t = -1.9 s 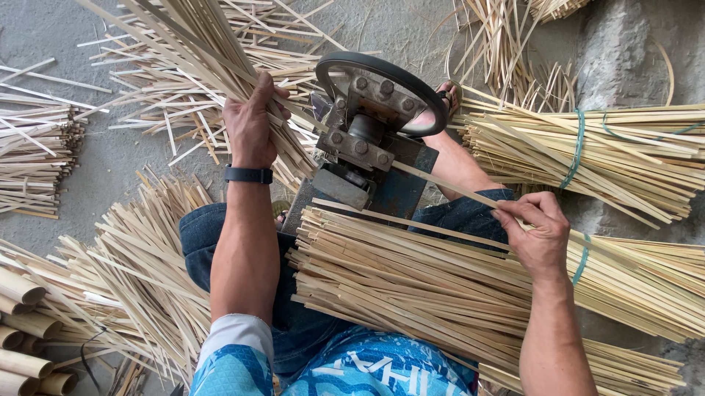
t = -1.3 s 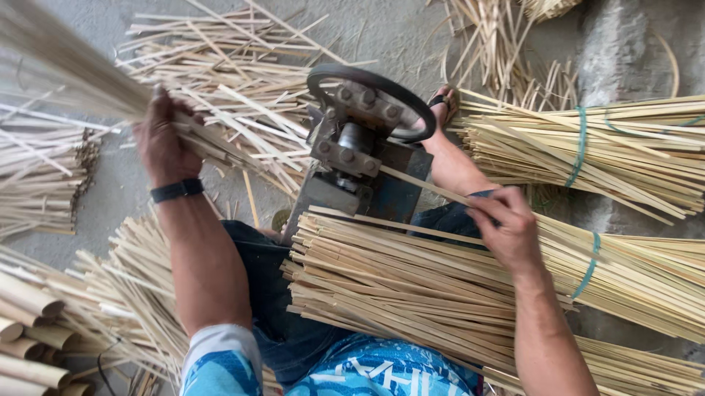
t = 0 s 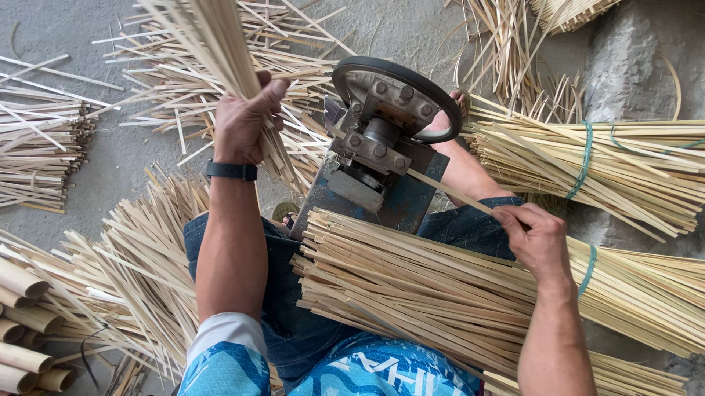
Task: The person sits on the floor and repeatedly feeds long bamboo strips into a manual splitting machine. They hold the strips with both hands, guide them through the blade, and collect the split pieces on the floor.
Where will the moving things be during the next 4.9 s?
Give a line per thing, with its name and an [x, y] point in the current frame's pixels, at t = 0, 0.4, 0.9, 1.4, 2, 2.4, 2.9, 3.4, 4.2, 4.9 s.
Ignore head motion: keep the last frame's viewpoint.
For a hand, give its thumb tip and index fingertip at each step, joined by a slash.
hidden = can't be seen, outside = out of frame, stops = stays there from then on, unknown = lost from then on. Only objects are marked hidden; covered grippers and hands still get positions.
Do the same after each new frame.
thick bunch of split bamboo strips: [240, 79] [230, 84] [196, 84] [237, 82] [246, 86] [224, 82] [247, 84] [226, 79] [248, 85] [247, 83]
single flat bamboo strip: [490, 211] [238, 73] hidden hidden hidden hidden hidden hidden hidden hidden
single flat bamboo strip: hidden hidden [542, 233] [520, 223] [230, 66] hidden hidden hidden hidden hidden
single flat bamboo strip: hidden hidden hidden hidden [465, 243] [546, 231] [337, 134] hidden hidden hidden
single flat bamboo strip: hidden hidden hidden hidden hidden hidden hidden [463, 243] [522, 227] [226, 65]
left hand: [281, 81]/[270, 76] [267, 77]/[262, 75] [219, 68]/[218, 69] [278, 90]/[265, 80] [272, 82]/[273, 82] [252, 74]/[251, 75] [289, 89]/[283, 87] [254, 72]/[257, 80] [287, 92]/[276, 82] [279, 83]/[277, 79]
right hand: [500, 211]/[502, 210] [449, 251]/[452, 244] [551, 241]/[554, 235] [513, 228]/[514, 223] [470, 247]/[468, 243] [552, 231]/[555, 230] [452, 247]/[458, 232] [463, 247]/[462, 242] [516, 229]/[514, 223] [516, 235]/[514, 230]

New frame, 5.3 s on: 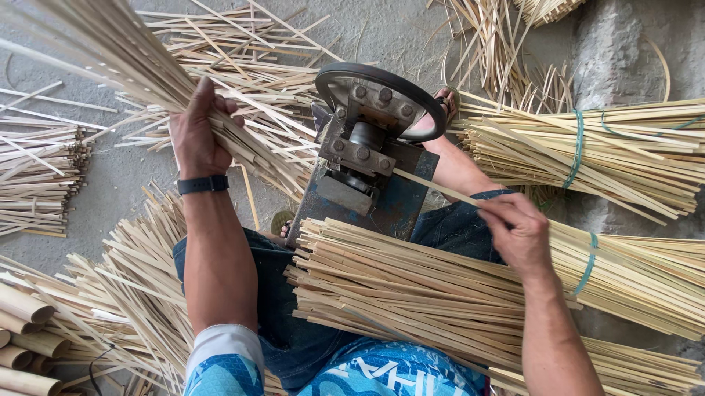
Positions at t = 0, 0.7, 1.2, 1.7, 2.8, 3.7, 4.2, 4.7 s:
thick bunch of split bamboo strips: [178, 93] [233, 95] [209, 98] [230, 95] [227, 97] [24, 248] [152, 296] [165, 299]
single flat bamboo strip: [485, 206] [212, 82] hidden hidden hidden hidden hidden hidden
single flat bamboo strip: hidden hidden [525, 216] [332, 141] hidden hidden hidden hidden
left hand: [204, 78]/[210, 85] [262, 93]/[260, 92] [240, 90]/[235, 87] [269, 101]/[258, 92] [270, 98]/[260, 88] [89, 221]/[97, 232] [216, 308]/[171, 322] [172, 238]/[117, 250]
right hand: [478, 213]/[478, 203] [448, 257]/[447, 252] [520, 224]/[522, 217] [448, 239]/[455, 223] [471, 215]/[484, 193] [457, 236]/[458, 225] [465, 239]/[466, 228] [444, 252]/[443, 233]

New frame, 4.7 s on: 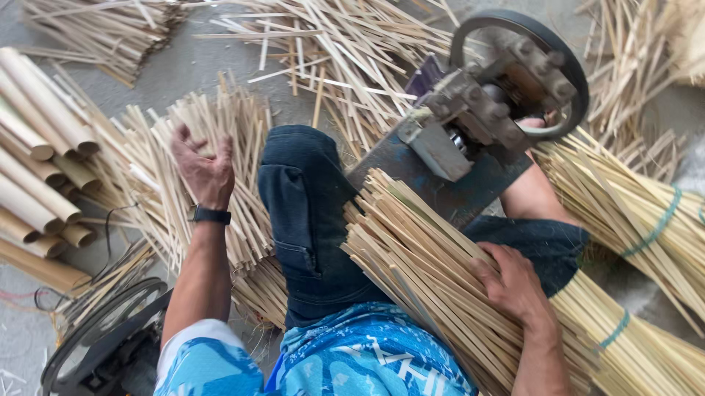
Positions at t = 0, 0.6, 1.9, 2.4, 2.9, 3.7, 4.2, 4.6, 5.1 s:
large loose bundle of bamboo strips: [457, 284] [453, 299] [477, 259] stops
thin bunch of split bamboo strips: hidden hidden hidden hidden hidden hidden outside outside [347, 13]
left hand: [232, 128]/[181, 115] [420, 301]/[419, 278] [374, 272]/[382, 248] [398, 65]/[398, 46] [378, 24]/[377, 21] [397, 35]/[396, 35] [401, 33]/[408, 40] outside/[352, 3] [376, 18]/[385, 29]
right hand: [475, 261]/[481, 243] [438, 290]/[423, 259] [481, 241]/[487, 233] [489, 260]/[495, 257] [548, 267]/[548, 260] [527, 234]/[529, 225] [576, 256]/[577, 250] [530, 228]/[535, 220] [498, 239]/[508, 229]

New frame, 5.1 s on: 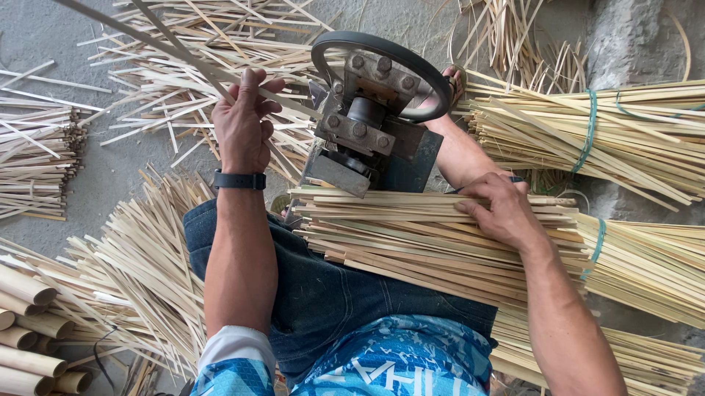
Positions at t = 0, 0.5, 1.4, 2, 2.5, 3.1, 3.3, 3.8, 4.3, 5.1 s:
large loose bundle of bamboo strips: [438, 240] [438, 240] [438, 240] [440, 260] stops
thin bunch of split bamboo strips: [218, 79] [181, 86] [226, 80] [229, 81] [201, 85] [236, 91] [232, 85] [203, 84] [194, 84] [229, 85]
left hand: [246, 72]/[261, 76] [184, 73]/[214, 66] [242, 69]/[261, 76] [246, 69]/[266, 75] [198, 69]/[223, 71] [263, 74]/[270, 84] [248, 71]/[264, 83] [209, 66]/[233, 73] [196, 68]/[223, 69] [246, 70]/[261, 78]
right hand: [456, 209]/[460, 196] [540, 233]/[541, 231] [472, 206]/[475, 188] [482, 249]/[485, 240] [523, 246]/[524, 240] [490, 211]/[498, 198] [481, 212]/[482, 207] [475, 224]/[474, 218] [544, 230]/[543, 220] [474, 219]/[481, 206]

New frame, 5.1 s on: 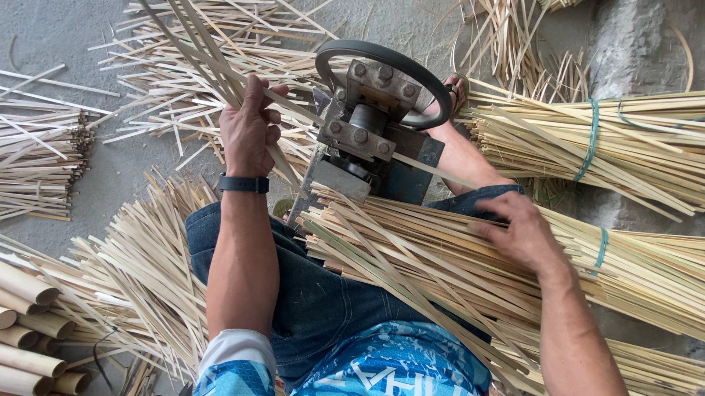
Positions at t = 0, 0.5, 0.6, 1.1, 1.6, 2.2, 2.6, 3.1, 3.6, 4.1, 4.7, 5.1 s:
thin bunch of split bamboo strips: [233, 90] [186, 92] [186, 97] [221, 96] [241, 96] [237, 82] [154, 92] [173, 84] [177, 95] [175, 92] [238, 90] [184, 91]
left hand: [250, 76]/[265, 84] [192, 70]/[213, 70] [186, 74]/[208, 68] [249, 75]/[254, 82] [263, 85]/[268, 95] [263, 70]/[263, 78] [156, 81]/[172, 84] [177, 75]/[201, 68] [196, 76]/[196, 62] [199, 76]/[163, 60] [256, 72]/[271, 81] [183, 68]/[208, 69]
right hand: [474, 226]/[482, 213] [492, 233]/[493, 231] [520, 229]/[517, 222] [465, 193]/[468, 184] [458, 219]/[464, 206] [464, 245]/[470, 238] [469, 238]/[471, 236] [527, 233]/[532, 226] [544, 221]/[547, 215] [503, 196]/[503, 190] [468, 225]/[471, 209] [472, 221]/[469, 216]

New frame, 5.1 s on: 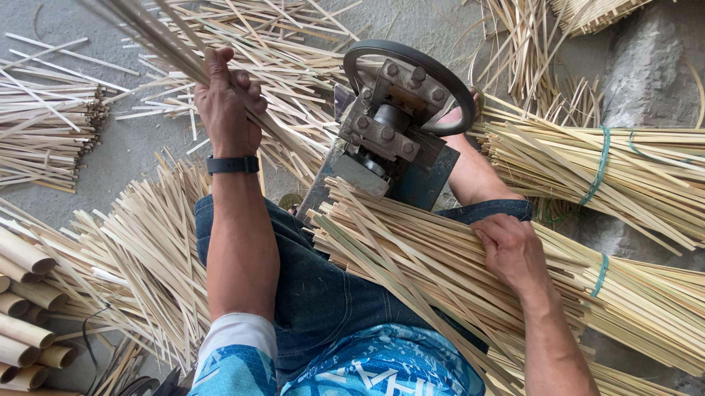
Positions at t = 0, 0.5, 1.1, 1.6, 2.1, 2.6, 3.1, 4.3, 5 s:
thin bunch of split bamboo strips: [207, 75] [241, 78] [259, 85] [231, 79] [201, 78] [261, 86] [250, 80] [222, 72] [240, 80]
left hand: [209, 52]/[233, 56] [256, 56]/[270, 65] [286, 67]/[289, 74] [250, 54]/[257, 60] [200, 53]/[222, 58] [290, 70]/[294, 76] [258, 57]/[274, 66] [232, 52]/[252, 63] [261, 58]/[265, 73]
right hand: [475, 234]/[473, 228] [531, 245]/[529, 240] [480, 226]/[489, 210] [473, 236]/[476, 229] [521, 244]/[521, 237] [482, 212]/[491, 195] [493, 230]/[493, 226] [470, 245]/[477, 234] [553, 239]/[556, 230]

